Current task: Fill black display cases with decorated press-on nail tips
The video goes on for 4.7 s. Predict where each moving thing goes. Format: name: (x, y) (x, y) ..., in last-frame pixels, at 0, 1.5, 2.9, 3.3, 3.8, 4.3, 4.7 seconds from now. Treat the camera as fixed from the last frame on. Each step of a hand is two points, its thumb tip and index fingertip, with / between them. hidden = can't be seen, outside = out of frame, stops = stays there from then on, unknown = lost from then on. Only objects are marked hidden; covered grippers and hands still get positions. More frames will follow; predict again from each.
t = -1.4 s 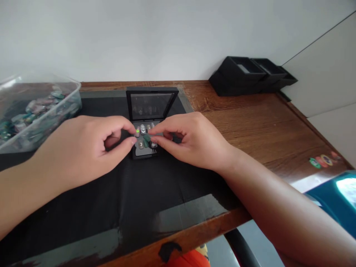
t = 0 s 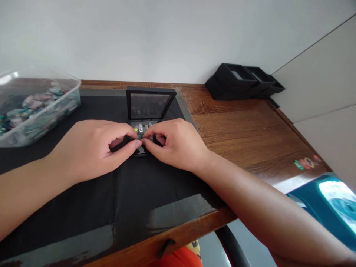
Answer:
green press-on nail tip: (139, 138) (145, 148) stops
left hand: (136, 141)/(133, 141) (138, 147)/(141, 138) (142, 148)/(141, 145) (141, 148)/(139, 144) (136, 147)/(133, 141) (136, 145)/(133, 143) (138, 145)/(134, 144)
right hand: (145, 139)/(144, 142) (163, 143)/(160, 145) (164, 148)/(162, 145) (167, 140)/(155, 148) (165, 147)/(161, 143) (162, 145)/(158, 142) (159, 144)/(152, 138)

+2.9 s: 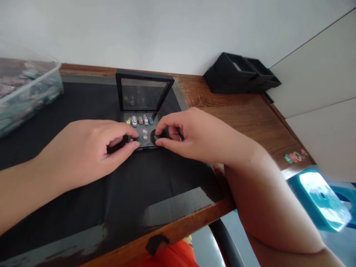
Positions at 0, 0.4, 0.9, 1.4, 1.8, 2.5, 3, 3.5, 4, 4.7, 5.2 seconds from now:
teal nail tip with orange decoration: hidden hidden hidden hidden hidden hidden hidden hidden hidden (126, 122) (133, 134)
left hand: (136, 142)/(135, 139) (134, 142)/(133, 137) (129, 140)/(126, 134) (130, 139)/(127, 136) (131, 139)/(127, 137) (140, 144)/(137, 143) (141, 141)/(134, 139) (136, 140)/(132, 139) (114, 126)/(124, 110) (137, 129)/(138, 103) (143, 138)/(151, 123)
right hand: (160, 141)/(158, 139) (164, 133)/(150, 142) (161, 141)/(157, 137) (157, 139)/(153, 136) (155, 137)/(147, 131) (151, 137)/(145, 132) (151, 138)/(148, 133) (148, 138)/(146, 133) (146, 137)/(147, 129) (141, 139)/(140, 128) (137, 145)/(129, 128)

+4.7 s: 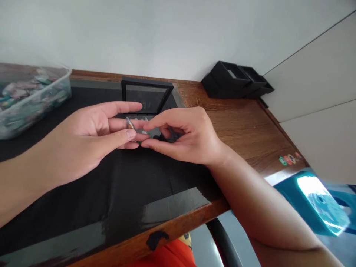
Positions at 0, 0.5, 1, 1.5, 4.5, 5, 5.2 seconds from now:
teal nail tip with orange decoration: (130, 124) (137, 135) (139, 141) (136, 144) (156, 133) stops
left hand: (140, 130)/(141, 107) (145, 138)/(153, 125) (140, 134)/(148, 122) (138, 134)/(141, 117) unknown
right hand: (143, 139)/(142, 130) (140, 145)/(133, 129) (139, 146)/(128, 133) (136, 151)/(125, 137) (156, 141)/(156, 128) (157, 124)/(170, 125) (164, 104)/(184, 111)

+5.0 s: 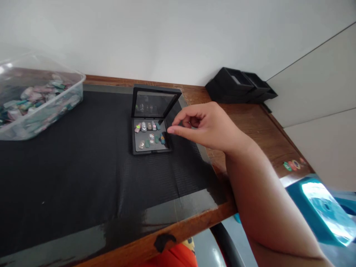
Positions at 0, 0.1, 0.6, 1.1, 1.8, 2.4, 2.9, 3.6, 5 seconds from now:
black hinged display case with nail tips: (153, 120) (153, 120) (153, 120) (154, 121) (154, 121) (156, 132) (150, 137) (150, 137) hidden
right hand: (165, 129)/(177, 130) (171, 110)/(190, 117) (172, 101)/(176, 84) (171, 102)/(172, 100) (170, 107)/(176, 102) (174, 126)/(183, 117) (173, 158)/(164, 144) (168, 163)/(167, 148) (231, 72)/(184, 108)

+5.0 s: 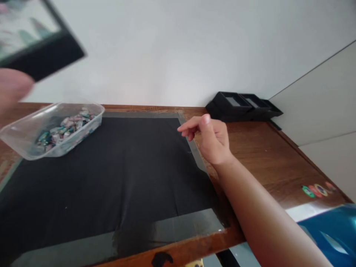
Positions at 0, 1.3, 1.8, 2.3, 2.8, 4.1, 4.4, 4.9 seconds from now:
empty black hinged display case: hidden (213, 93) (129, 163) (137, 160) (135, 159) (140, 148) (129, 153) (127, 156)
right hand: (203, 111)/(177, 132) (220, 112)/(219, 114) (164, 161)/(166, 171) (152, 183)/(144, 141) (144, 199)/(133, 149) (138, 163)/(148, 166) (131, 181)/(137, 180) (136, 183)/(137, 183)

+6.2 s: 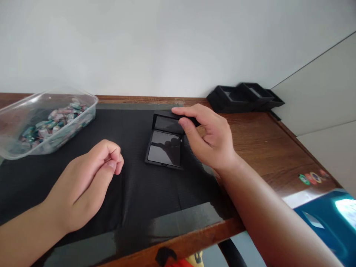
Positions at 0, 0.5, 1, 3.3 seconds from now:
left hand: (112, 153)/(114, 169) (121, 160)/(120, 167) (121, 162)/(120, 165) (4, 88)/outside
right hand: (181, 118)/(168, 113) (179, 117)/(168, 113) (187, 106)/(173, 109) (188, 102)/(173, 108)

